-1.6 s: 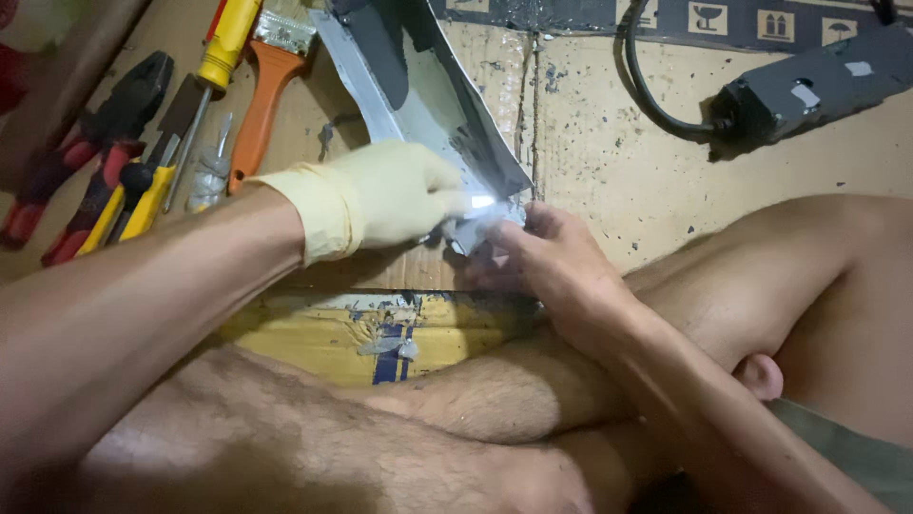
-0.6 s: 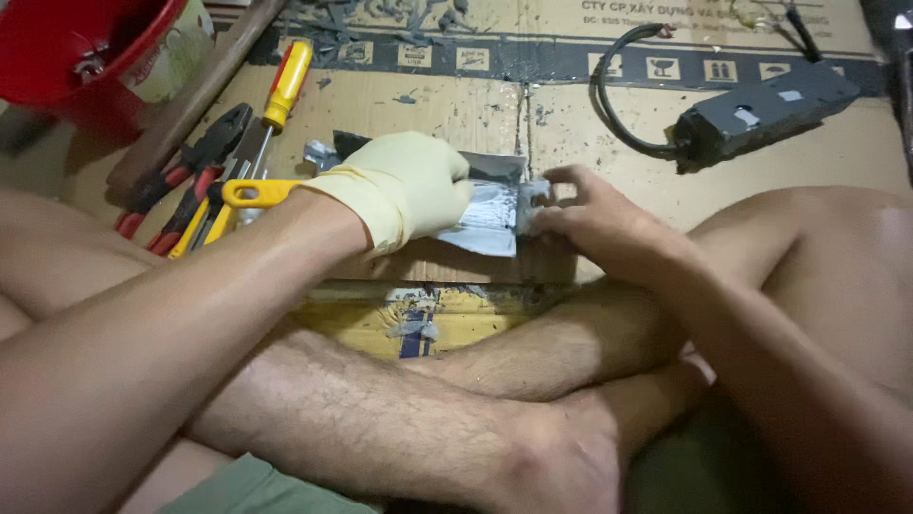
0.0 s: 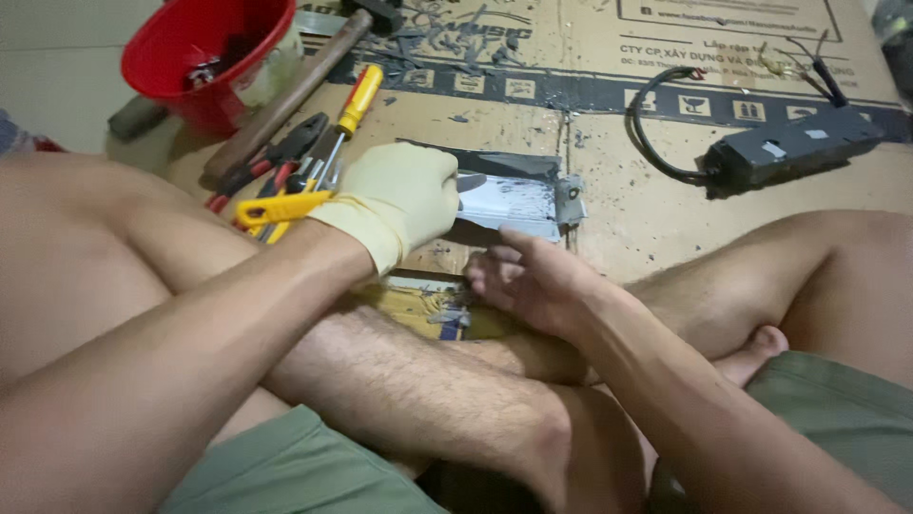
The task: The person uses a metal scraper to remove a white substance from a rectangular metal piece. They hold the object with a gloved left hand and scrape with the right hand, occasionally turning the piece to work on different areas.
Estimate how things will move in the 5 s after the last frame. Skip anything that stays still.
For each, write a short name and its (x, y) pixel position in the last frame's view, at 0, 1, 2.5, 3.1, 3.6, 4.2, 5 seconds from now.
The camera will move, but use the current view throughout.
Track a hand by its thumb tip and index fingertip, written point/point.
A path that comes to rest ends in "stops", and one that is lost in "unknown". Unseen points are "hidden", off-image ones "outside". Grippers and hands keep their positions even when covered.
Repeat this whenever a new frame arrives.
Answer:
rectangular metal casing: (485, 197) (597, 189) (576, 241) (584, 234) (673, 192) (638, 210) (620, 215)
yellow-handled knife: (307, 206) (387, 274) stops
orange-handled paintbrush: hidden (367, 216) (605, 148) (555, 106) (505, 244) (519, 187) (476, 200)
left hand: (452, 177)/(447, 189) (349, 222)/(345, 226) (597, 152)/(576, 158) (518, 129)/(526, 132) (480, 236)/(494, 240) (510, 197)/(505, 190) (454, 182)/(465, 188)
right hand: (503, 224)/(492, 251) (647, 177)/(632, 193) (596, 227)/(603, 226) (620, 231)/(591, 232) (675, 191)/(685, 200) (657, 199)/(670, 205) (642, 208)/(623, 210)

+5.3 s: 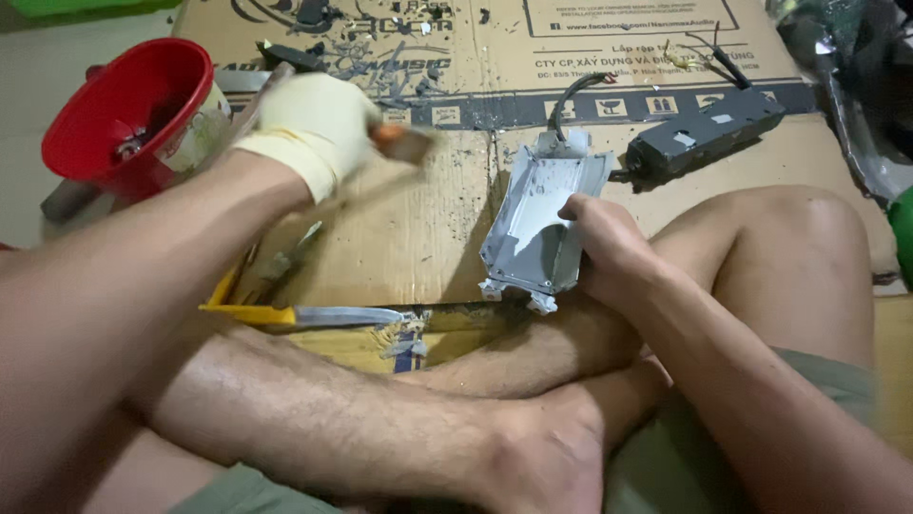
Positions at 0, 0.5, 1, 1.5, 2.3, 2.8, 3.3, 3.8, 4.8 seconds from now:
rectangular metal casing: (545, 224) (547, 216) (551, 214) (549, 212) (537, 221) (511, 232) (498, 212) (489, 193) (498, 209)
yellow-handled knife: (302, 316) (302, 316) (302, 316) (302, 316) (302, 316) (302, 316) (340, 323) (367, 270) (373, 229)
orange-handled paintbrush: (391, 138) (436, 138) (468, 121) (493, 143) (409, 94) (333, 155) (326, 176) stops
left hand: (405, 132)/(371, 149) (397, 144)/(412, 162) (469, 118)/(452, 122) (472, 153)/(481, 143) (397, 101)/(392, 90) (323, 175)/(329, 168) (320, 323)/(316, 315) (345, 279)/(350, 284) (359, 235)/(379, 229)
right hand: (566, 210)/(558, 215) (574, 211)/(565, 211) (576, 209)/(569, 210) (570, 204)/(564, 207) (524, 227)/(537, 207) (525, 228)/(520, 222) (510, 220)/(512, 213) (491, 217)/(490, 207) (482, 232)/(472, 239)

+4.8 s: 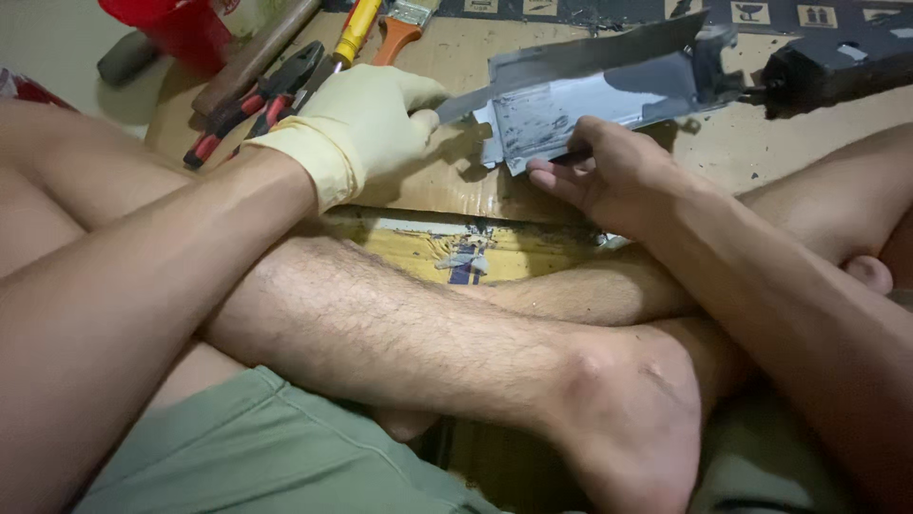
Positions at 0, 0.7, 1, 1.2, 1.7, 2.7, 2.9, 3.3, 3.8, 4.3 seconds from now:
rectangular metal casing: (602, 97) (658, 85) (667, 96) (667, 93) (620, 70) (640, 111) (632, 109) (611, 110) (602, 83) (598, 95)
yellow-handled knife: (445, 111) (487, 123) (350, 210) (365, 219) (351, 99) (466, 193) (408, 204) stops
yellow and black utility knife: (295, 138) (295, 138) (295, 138) (295, 138) (295, 138) (295, 138) (295, 138) (295, 138) (298, 155) (281, 159)
left hand: (428, 117)/(450, 118) (484, 125)/(481, 141) (500, 149)/(488, 146) (488, 154)/(493, 152) (468, 124)/(472, 124) (470, 159)/(440, 195) (406, 130)/(397, 160) (286, 118)/(256, 120) (294, 145)/(273, 120) (293, 29)/(267, 63)
right hand: (572, 133)/(558, 141) (594, 117)/(579, 115) (611, 154)/(605, 148) (618, 150)/(606, 156) (618, 118)/(626, 120) (612, 97)/(610, 110) (602, 88)/(596, 125) (551, 110)/(540, 149) (600, 76)/(616, 59) (600, 71)/(625, 67)

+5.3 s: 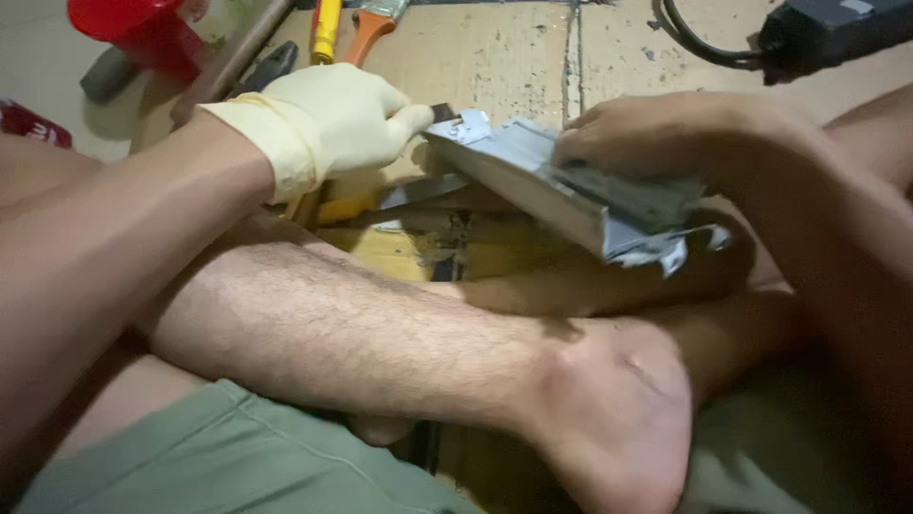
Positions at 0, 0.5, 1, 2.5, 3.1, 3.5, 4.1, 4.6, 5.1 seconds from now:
rectangular metal casing: (564, 186) (556, 212) (554, 214) (551, 218) (549, 223) (548, 222) stops
yellow and black utility knife: (432, 114) (450, 131) (451, 133) (454, 137) (451, 137) (452, 147) (444, 144) (429, 147) (431, 148)
left hand: (430, 108)/(380, 157) (444, 122)/(402, 147) (446, 128)/(407, 151) (444, 136)/(400, 166) (443, 134)/(406, 161) (440, 143)/(408, 175) (430, 137)/(392, 169) (421, 147)/(371, 171) (425, 148)/(373, 162)
right hand: (553, 159)/(561, 198) (555, 168)/(561, 204) (545, 162)/(563, 208) (545, 167)/(559, 204) (546, 169)/(560, 206) (539, 173)/(558, 215) (546, 172)/(563, 195) (539, 169)/(549, 205) (539, 170)/(554, 209)

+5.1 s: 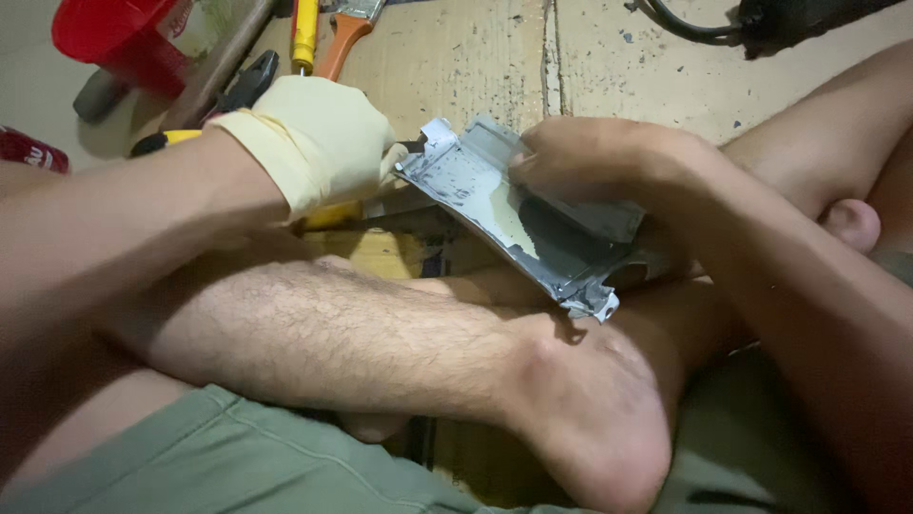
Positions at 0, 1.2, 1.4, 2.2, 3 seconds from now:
rectangular metal casing: (521, 211) (542, 122) (529, 90) (529, 73) (556, 42)
yellow-handled knife: (362, 210) (362, 210) (362, 210) (388, 216) (397, 83)
yellow and black utility knife: (405, 147) (215, 190) (210, 187) (181, 174) (181, 174)
left hand: (403, 147)/(354, 165) (249, 121)/(231, 122) (304, 134)/(281, 134) (367, 220)/(369, 202) (395, 94)/(392, 117)
right hand: (516, 162)/(535, 200) (522, 102)/(540, 109) (524, 79)/(549, 71) (517, 101)/(520, 111) (559, 77)/(569, 65)

